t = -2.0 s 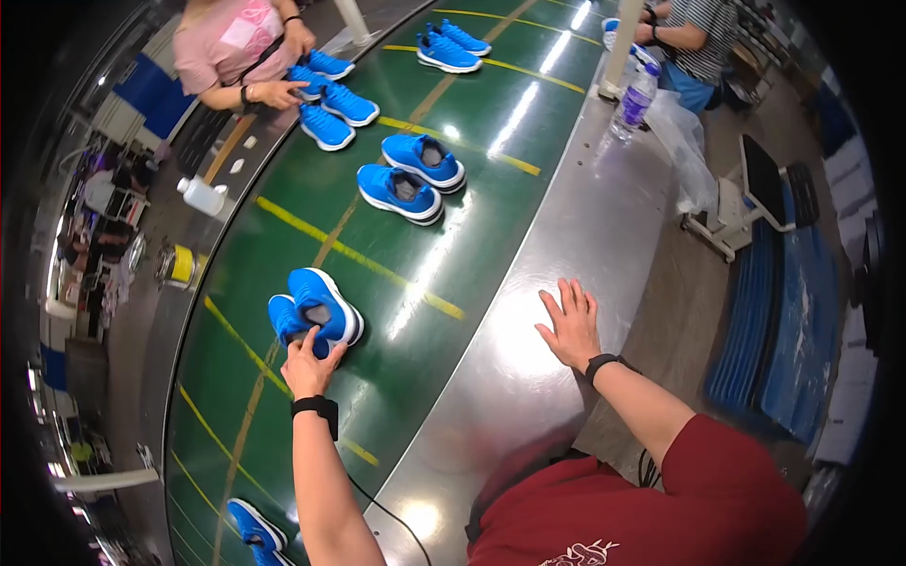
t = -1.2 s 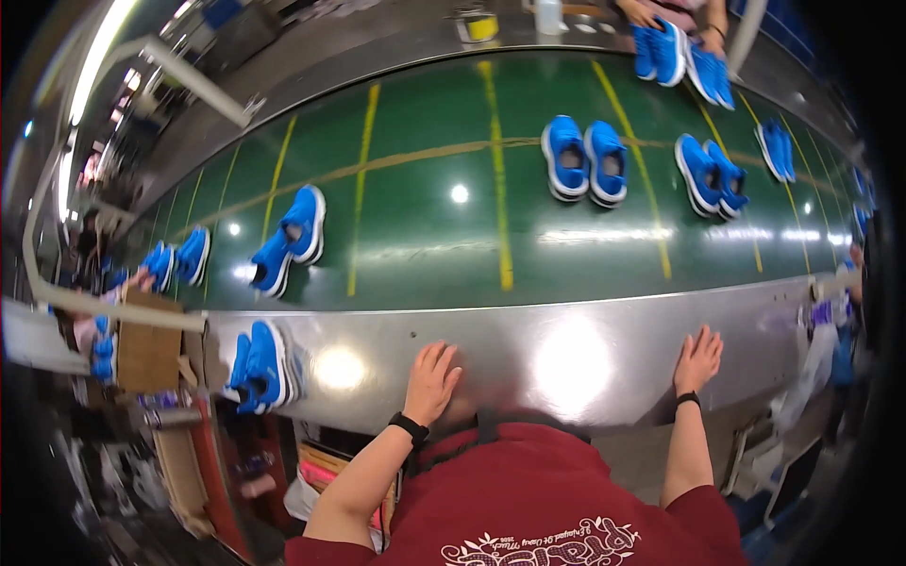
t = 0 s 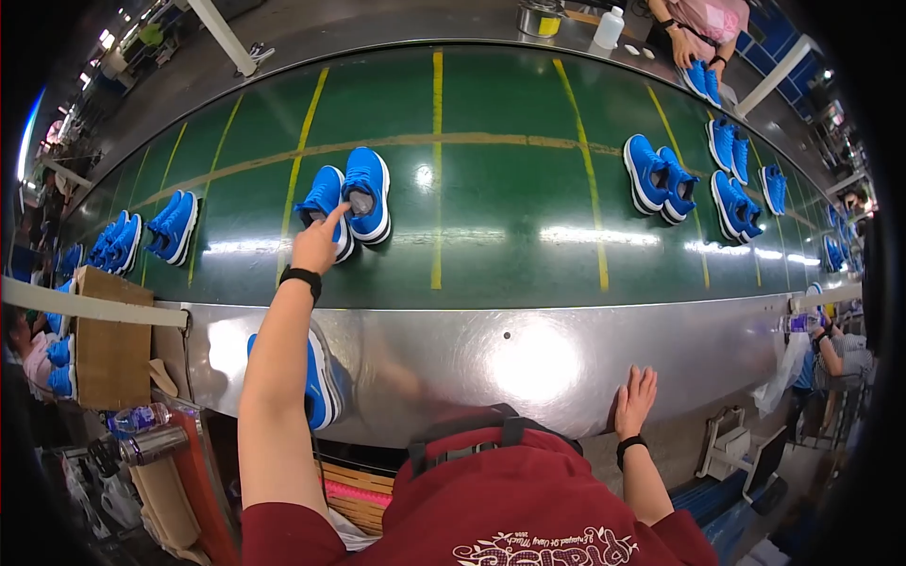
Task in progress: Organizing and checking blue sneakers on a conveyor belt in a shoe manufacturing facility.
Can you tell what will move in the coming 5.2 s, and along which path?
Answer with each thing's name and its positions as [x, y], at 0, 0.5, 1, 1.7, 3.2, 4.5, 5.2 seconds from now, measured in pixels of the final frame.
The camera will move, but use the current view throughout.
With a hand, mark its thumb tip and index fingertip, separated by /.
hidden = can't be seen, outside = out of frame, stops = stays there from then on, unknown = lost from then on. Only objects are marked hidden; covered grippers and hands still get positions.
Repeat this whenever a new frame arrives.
blue sneaker with white sole: [324, 208] [403, 280] [588, 347] [589, 354] [576, 368] [640, 341] [640, 341]
blue sneaker with white sole: [367, 194] [445, 261] [607, 339] [614, 337] [605, 335] [600, 340] [596, 342]
left hand: [339, 246]/[345, 213] [447, 302]/[428, 280] [573, 405]/[591, 376] [559, 373]/[549, 323] [532, 391]/[530, 344] [603, 414]/[608, 389] [604, 415]/[604, 392]
right hand: [623, 388]/[635, 368] [625, 376]/[637, 358] [607, 370]/[628, 328] [580, 365]/[583, 337] [631, 359]/[641, 317] [616, 366]/[614, 346] [636, 354]/[630, 327]

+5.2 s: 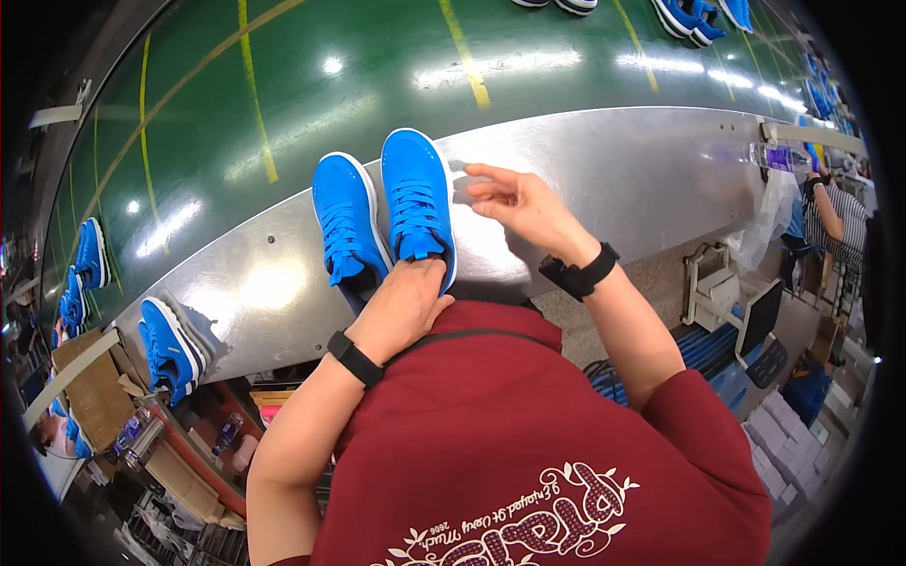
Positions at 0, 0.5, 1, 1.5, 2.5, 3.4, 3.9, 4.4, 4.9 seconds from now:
blue sneaker with white sole: [350, 226] [350, 226] [350, 226] [350, 226] [350, 226] [382, 198] [424, 164] [462, 48] outside
blue sneaker with white sole: [418, 202] [422, 213] [420, 216] [421, 215] [415, 220] [453, 181] [484, 162] [518, 39] outside
left hand: [449, 302]/[443, 270] [383, 238]/[380, 213] [404, 237]/[399, 213] [394, 215]/[394, 194] [372, 215]/[401, 190] [387, 240]/[372, 205] [428, 233]/[431, 192] [420, 251]/[374, 213] [446, 240]/[395, 205]
right hand: [477, 209]/[470, 170] [471, 223]/[469, 184] [445, 247]/[449, 196] [437, 218]/[448, 185] [434, 225]/[442, 189] [439, 284]/[423, 240] [451, 258]/[450, 235] [474, 123]/[484, 95] [495, 41]/outside

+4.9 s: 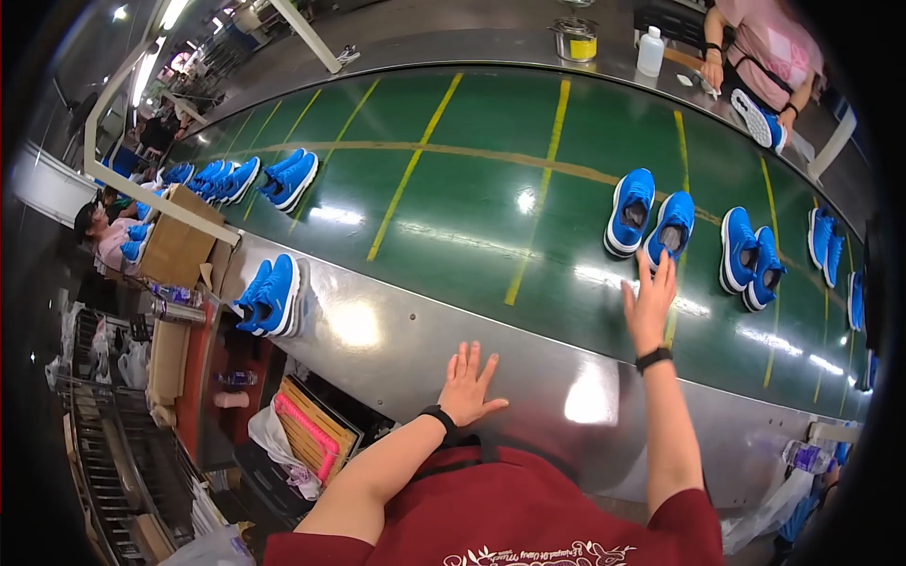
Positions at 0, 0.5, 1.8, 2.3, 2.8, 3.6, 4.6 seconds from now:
blue sneaker with white sole: [280, 173] [280, 173] [296, 166] [295, 202] [386, 286] [434, 330] [437, 319]
blue sneaker with white sole: [296, 183] [296, 183] [306, 180] [312, 191] [411, 307] [464, 353] [467, 367]
left hand: [506, 401]/[493, 355] [515, 399]/[505, 353] [296, 218]/[298, 195] [327, 215]/[320, 207] [408, 360]/[411, 338] [424, 392]/[448, 379] [461, 374]/[472, 352]
right hand: [629, 284]/[642, 251] [533, 403]/[558, 370] [474, 399]/[503, 376] [468, 395]/[496, 374] [454, 364]/[486, 344] [471, 384]/[498, 352] [483, 398]/[502, 365]

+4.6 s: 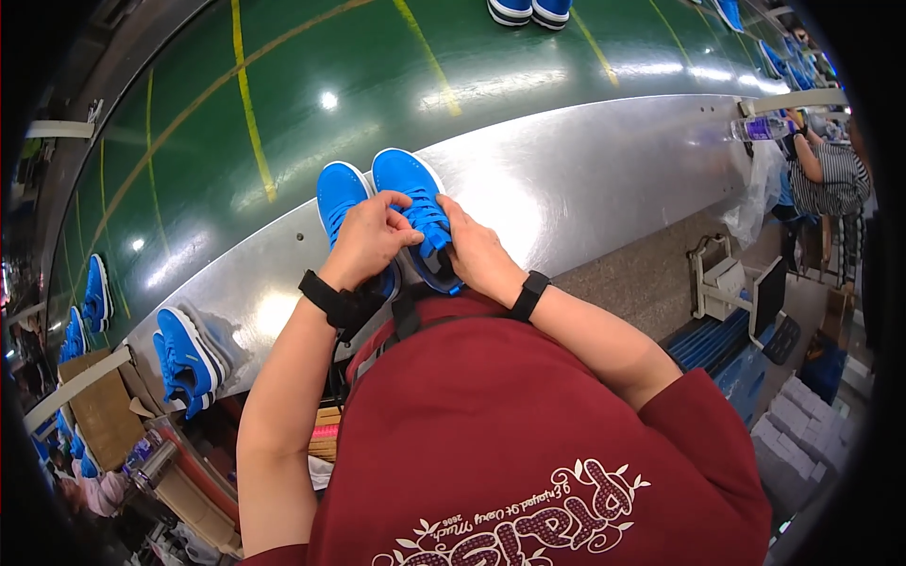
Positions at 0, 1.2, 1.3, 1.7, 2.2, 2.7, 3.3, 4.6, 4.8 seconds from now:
blue sneaker with white sole: [344, 205] [345, 210] [346, 209] [345, 209] [349, 229] [373, 239] outside outside outside
blue sneaker with white sole: [418, 216] [418, 218] [419, 217] [418, 219] [417, 213] [432, 209] outside outside outside
left hand: [415, 234]/[405, 207] [428, 260]/[392, 228] [427, 260]/[393, 229] [425, 262]/[395, 233] [368, 317]/[361, 288] [452, 307]/[440, 272] [415, 38]/[383, 22] [397, 278]/[373, 255] [361, 287]/[346, 270]
right hand: [453, 242]/[444, 195] [438, 209]/[440, 198] [436, 210]/[440, 198] [432, 209]/[424, 180] [553, 151]/[554, 138] [582, 142]/[591, 121] [572, 146]/[579, 121] [605, 133]/[616, 117] [602, 141]/[615, 127]

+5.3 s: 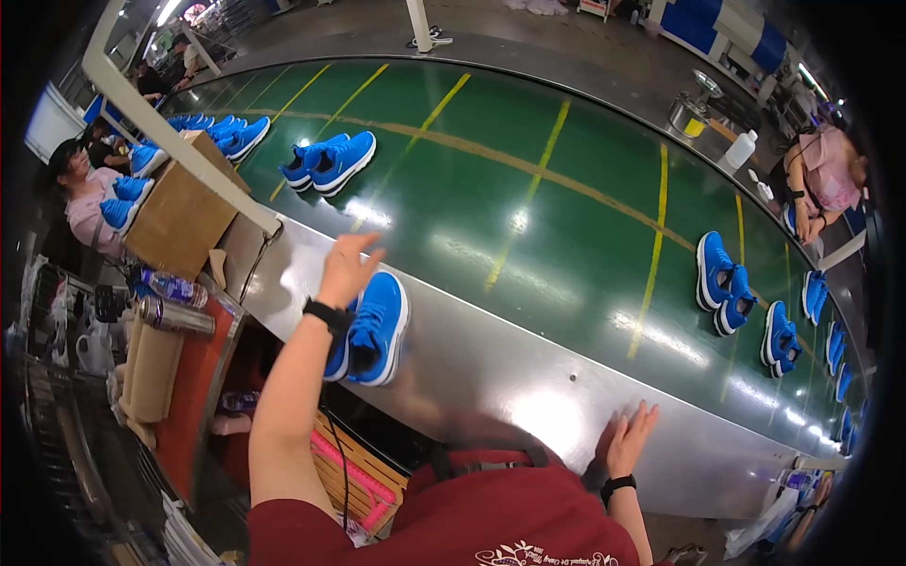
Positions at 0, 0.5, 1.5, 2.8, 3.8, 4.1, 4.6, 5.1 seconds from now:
blue sneaker with white sole: [314, 160] [320, 154] [317, 158] [527, 348] [566, 404] stops
blue sneaker with white sole: [344, 163] [347, 163] [341, 172] [583, 365] [626, 433] stops
left hand: [380, 253]/[376, 237] [326, 198]/[319, 173] [320, 203]/[306, 191] [551, 412]/[544, 393] [604, 433]/[615, 408] [610, 449]/[615, 428] [612, 440]/[613, 426] [603, 426]/[608, 410]
right hand: [624, 420]/[644, 403] [582, 425]/[610, 407] [572, 428]/[601, 414] [590, 405]/[605, 380] [613, 454]/[643, 422] stops

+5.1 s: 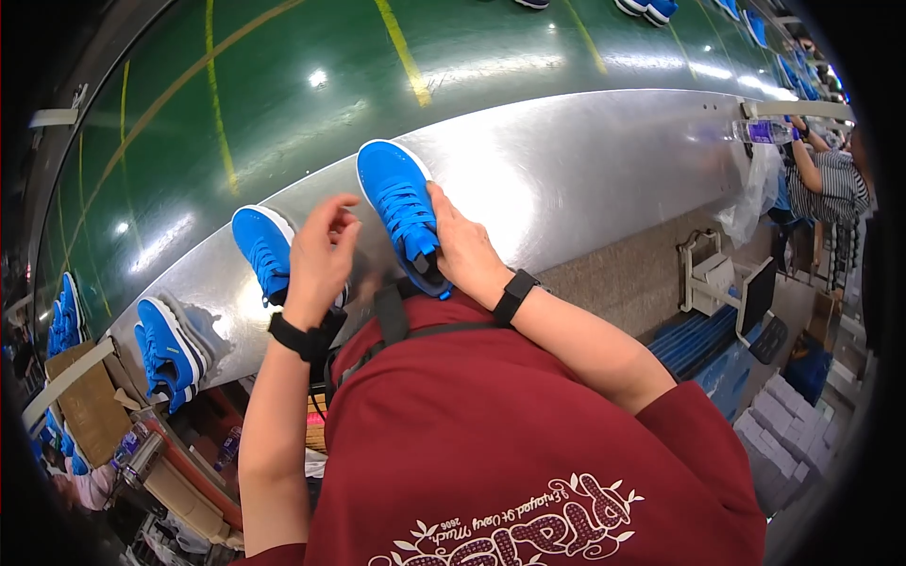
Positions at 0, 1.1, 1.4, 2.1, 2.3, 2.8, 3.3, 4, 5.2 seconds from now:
blue sneaker with white sole: [269, 252] [269, 252] [269, 252] [269, 252] [269, 252] [269, 252] [269, 252] [269, 252] [267, 272]
blue sneaker with white sole: [403, 215] [412, 219] [413, 218] [408, 216] [409, 217] [409, 222] [414, 220] [416, 215] [358, 199]
left hand: [367, 230]/[360, 208] [428, 265]/[381, 179] [430, 266]/[383, 180] [397, 252]/[388, 220] [394, 232]/[387, 206] [385, 153]/[365, 135] [397, 164]/[378, 145] [398, 153]/[382, 139] [302, 273]/[256, 251]
right hand: [438, 239]/[435, 183] [428, 214]/[414, 168] [435, 198]/[417, 174] [427, 239]/[428, 190] [429, 237]/[422, 191] [423, 223]/[415, 183] [420, 209]/[415, 185] [450, 265]/[427, 196] [399, 205]/[384, 158]

